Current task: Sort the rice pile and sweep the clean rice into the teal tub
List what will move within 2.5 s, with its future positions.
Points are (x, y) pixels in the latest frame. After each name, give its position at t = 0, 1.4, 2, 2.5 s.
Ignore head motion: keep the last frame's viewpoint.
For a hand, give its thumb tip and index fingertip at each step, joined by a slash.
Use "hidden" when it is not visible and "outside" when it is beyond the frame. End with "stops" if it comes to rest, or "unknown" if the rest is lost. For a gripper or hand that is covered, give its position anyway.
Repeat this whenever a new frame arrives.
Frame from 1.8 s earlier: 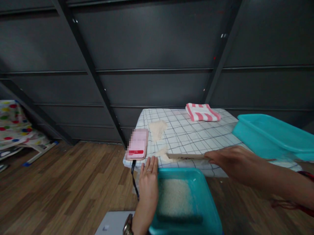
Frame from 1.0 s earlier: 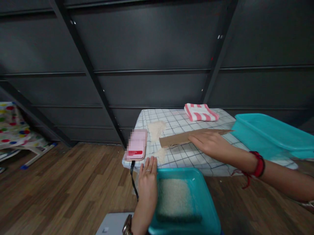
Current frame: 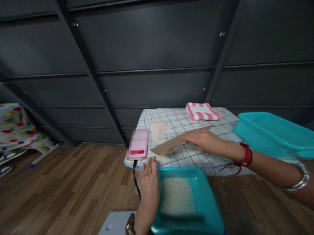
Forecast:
left hand: (151, 169)/(156, 159) (154, 170)/(158, 159) (152, 169)/(147, 153) (153, 169)/(147, 154)

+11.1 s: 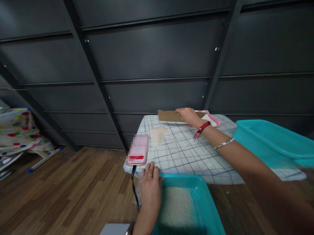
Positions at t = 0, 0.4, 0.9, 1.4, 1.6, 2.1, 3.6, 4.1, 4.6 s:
brown cardboard sheet: (180, 116) (176, 120) (175, 118) (173, 128) (170, 129) (167, 126) (160, 135) (163, 135) (164, 136)
right hand: (179, 114)/(177, 114) (175, 115)/(173, 115) (175, 115)/(173, 115) (178, 126)/(172, 127) (177, 128)/(171, 130) (175, 123)/(169, 127) (168, 124)/(162, 131) (172, 125)/(164, 131) (175, 124)/(167, 130)

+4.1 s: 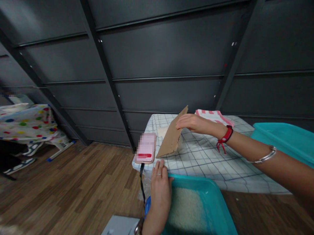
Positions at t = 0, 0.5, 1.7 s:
brown cardboard sheet: (173, 135) (174, 136) (187, 134)
right hand: (183, 125)/(175, 131) (187, 124)/(177, 130) (200, 130)/(191, 132)

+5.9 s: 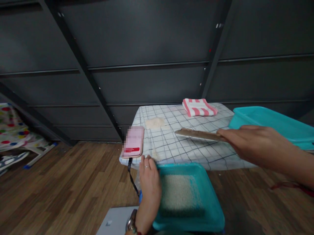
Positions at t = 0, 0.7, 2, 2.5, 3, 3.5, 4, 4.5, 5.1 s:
brown cardboard sheet: (209, 136) (198, 132) stops
left hand: (150, 167)/(154, 158) (153, 167)/(155, 159) (152, 168)/(154, 161) (152, 167)/(154, 158) (150, 166)/(153, 159) (151, 168)/(152, 159) (151, 173)/(152, 168) (153, 172)/(160, 167) (158, 176)/(170, 168)
right hand: (231, 138)/(216, 141) (197, 162)/(185, 144) (182, 160)/(170, 152) (174, 166)/(163, 152) (164, 171)/(153, 153) (175, 163)/(167, 155) stops

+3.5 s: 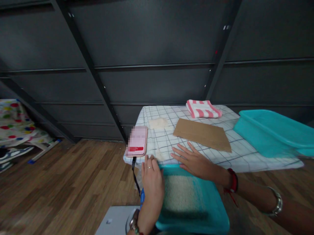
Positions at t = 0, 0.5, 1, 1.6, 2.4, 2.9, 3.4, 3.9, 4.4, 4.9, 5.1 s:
brown cardboard sheet: (203, 134) (203, 134) (203, 134) (203, 134) (203, 134) (203, 134) (203, 134) (203, 134) (204, 128) (195, 126) (185, 128)
left hand: (155, 168)/(156, 159) (155, 172)/(156, 167) (157, 172)/(164, 167) (163, 176)/(175, 169) (146, 173)/(150, 154) (150, 168)/(153, 156) (145, 173)/(153, 156) (144, 173)/(152, 158) (145, 173)/(152, 157) (145, 172)/(151, 160) (146, 172)/(151, 160)
right hand: (180, 164)/(171, 156) (180, 164)/(171, 156) (180, 163)/(171, 155) (180, 164)/(172, 156) (177, 167)/(171, 165) (177, 167)/(172, 166) (174, 163)/(168, 162) (187, 146)/(180, 142) (200, 131)/(195, 130) (198, 124)/(196, 126) (188, 128)/(184, 133)

